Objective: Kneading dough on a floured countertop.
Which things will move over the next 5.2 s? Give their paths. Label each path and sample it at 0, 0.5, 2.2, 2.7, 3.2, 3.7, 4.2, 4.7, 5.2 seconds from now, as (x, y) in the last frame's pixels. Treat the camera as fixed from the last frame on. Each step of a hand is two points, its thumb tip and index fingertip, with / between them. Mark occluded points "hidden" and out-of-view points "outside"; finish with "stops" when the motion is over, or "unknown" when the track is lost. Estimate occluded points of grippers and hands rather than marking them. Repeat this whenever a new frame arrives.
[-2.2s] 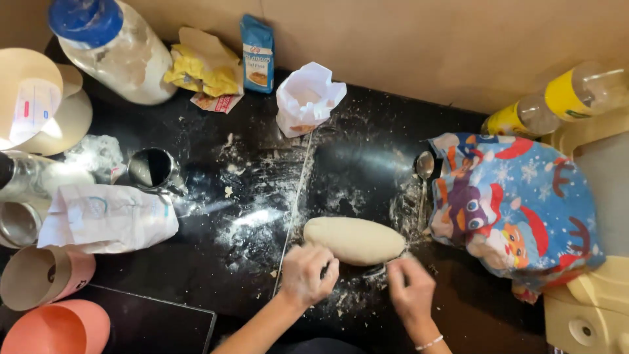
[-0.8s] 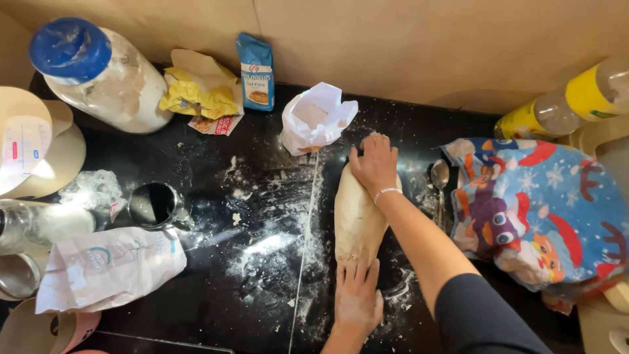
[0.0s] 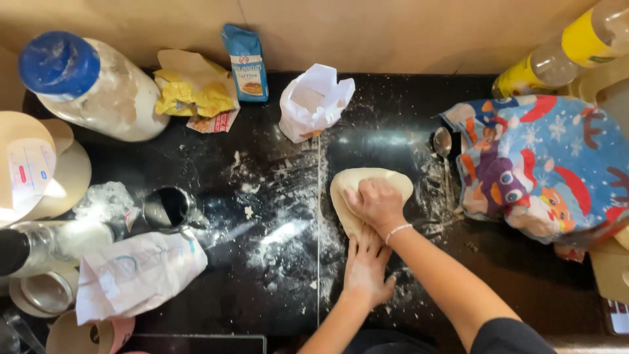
pale lump of dough: (369, 197) (367, 190) (365, 211) (335, 247) (308, 243) (300, 240) (343, 229) (371, 213) (376, 209)
left hand: (395, 278)/(389, 243) (393, 270)/(390, 233) (416, 215)/(415, 177) (352, 269)/(328, 255) (297, 257)/(273, 252) (286, 245)/(263, 244) (355, 244)/(322, 226) (377, 248)/(364, 226) (405, 265)/(394, 227)
right hand: (349, 190)/(367, 197) (335, 149)/(329, 148) (317, 102)/(313, 108) (362, 124)/(362, 123) (350, 197)/(347, 179) (346, 179)/(352, 149) (383, 230)/(369, 220) (396, 192)/(393, 186) (354, 215)/(366, 198)

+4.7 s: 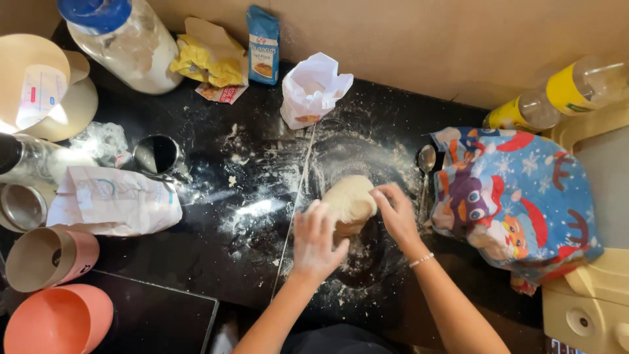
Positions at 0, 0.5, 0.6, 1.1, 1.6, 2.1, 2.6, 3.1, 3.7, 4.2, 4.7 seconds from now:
pale lump of dough: (346, 204) (352, 202) (353, 198) (350, 189) (354, 192) (352, 188) (350, 197) (351, 201) (343, 195) (369, 208) (347, 189)
left hand: (344, 237)/(336, 212) (367, 260)/(366, 223) (365, 262)/(361, 225) (359, 258)/(360, 215) (361, 264)/(360, 220) (366, 259)/(360, 217) (361, 269)/(356, 225) (357, 266)/(352, 232) (351, 267)/(346, 227) (349, 269)/(345, 246) (331, 257)/(326, 225)
right hand: (374, 190)/(373, 185) (330, 202)/(345, 190) (325, 187)/(341, 181) (335, 143)/(345, 159) (337, 175)/(349, 191) (331, 146)/(332, 152) (316, 190)/(327, 196) (318, 194)/(343, 203) (296, 188)/(308, 191) (340, 242)/(361, 246) (290, 187)/(301, 186)

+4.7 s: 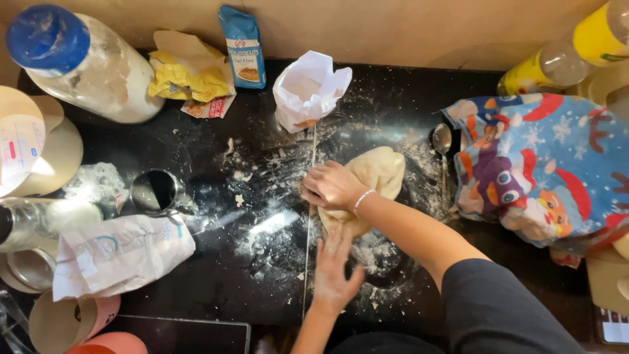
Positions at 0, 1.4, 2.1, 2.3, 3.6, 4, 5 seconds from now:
pale lump of dough: (366, 188) (373, 178) (376, 208) (371, 198) (362, 184) stops
left hand: (361, 262)/(351, 229) (372, 231)/(376, 221) (383, 260)/(378, 232) (376, 265)/(374, 237) (373, 268)/(372, 227) stops
right hand: (305, 195)/(316, 192) (357, 122)/(368, 125) (365, 201)/(382, 229) (367, 166)/(371, 190) (361, 138)/(362, 150) (352, 120)/(359, 140) (351, 125)/(357, 137)

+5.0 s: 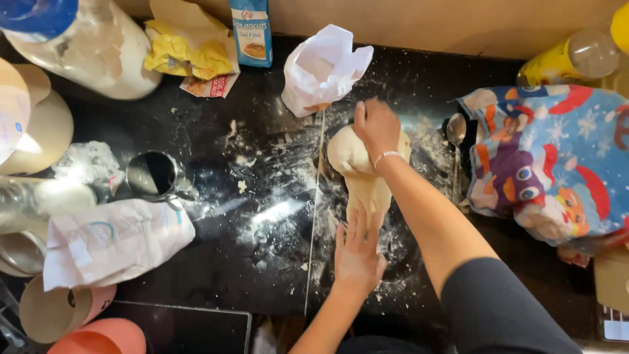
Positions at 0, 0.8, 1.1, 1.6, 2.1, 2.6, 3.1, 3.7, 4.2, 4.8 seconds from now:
pale lump of dough: (366, 170) (360, 172) (360, 176) (370, 207) (361, 166) (366, 221) (358, 174) (361, 219) (371, 204) (358, 210)
left hand: (382, 255)/(376, 212) (379, 259)/(371, 211) (382, 259)/(372, 214) (383, 266)/(372, 229) (379, 258)/(374, 214) (386, 268)/(371, 225) (386, 267)/(376, 223) (351, 212)/(322, 190) (386, 193)/(368, 190) (372, 216)/(364, 224)
right hand: (361, 106)/(367, 120) (355, 130)/(357, 146) (353, 132)/(358, 150) (357, 212)/(369, 220) (350, 111)/(359, 121) (351, 231)/(367, 243) (350, 120)/(355, 133) (374, 236)/(376, 227) (401, 201)/(397, 175) (383, 221)/(375, 213)

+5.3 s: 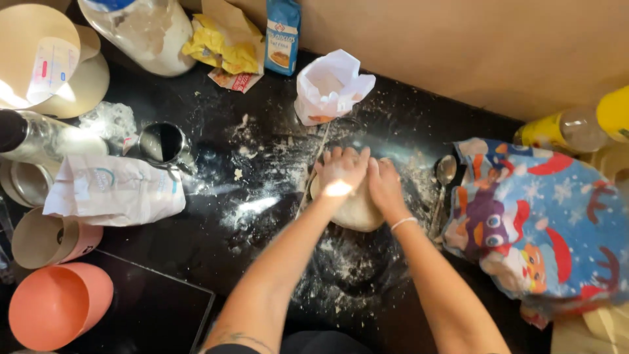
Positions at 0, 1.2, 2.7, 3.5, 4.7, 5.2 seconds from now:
pale lump of dough: (352, 202) (364, 204) (353, 233) (349, 191) (348, 181) (339, 239)
left hand: (364, 156)/(353, 155) (380, 164)/(367, 177) (381, 187)/(362, 198) (370, 144)/(358, 144) (360, 155)/(356, 155) (359, 212)/(357, 232)
right hand: (369, 160)/(369, 167) (382, 175)/(381, 183) (373, 224)/(368, 224) (406, 216)/(408, 201) (382, 157)/(378, 164) (373, 236)/(361, 214)

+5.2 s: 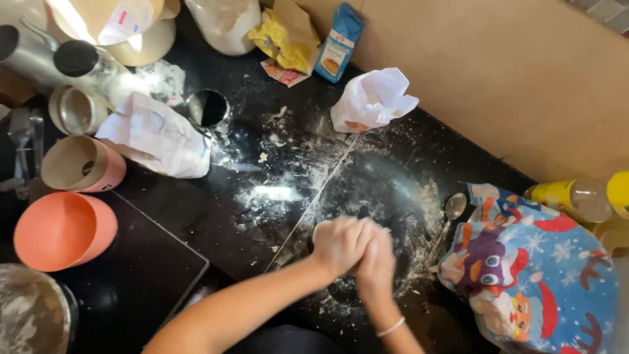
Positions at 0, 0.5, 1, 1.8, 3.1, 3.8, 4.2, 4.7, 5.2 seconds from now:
pale lump of dough: (340, 241) (354, 204) (348, 209) (354, 206) (366, 200) (348, 241) (370, 199) (346, 227) (361, 198)
left hand: (365, 221)/(358, 239) (373, 195)/(366, 195) (386, 185)/(371, 183) (371, 181)/(363, 183) (398, 173)/(387, 172) (368, 267)/(355, 261) (405, 179)/(396, 176) (379, 220)/(369, 234) (384, 195)/(378, 194)
right hand: (374, 245)/(365, 224) (378, 205)/(378, 187) (381, 224)/(387, 214) (385, 189)/(383, 182) (405, 183)/(401, 192) (357, 260)/(364, 236) (409, 189)/(398, 198) (372, 228)/(370, 228) (389, 196)/(391, 187)

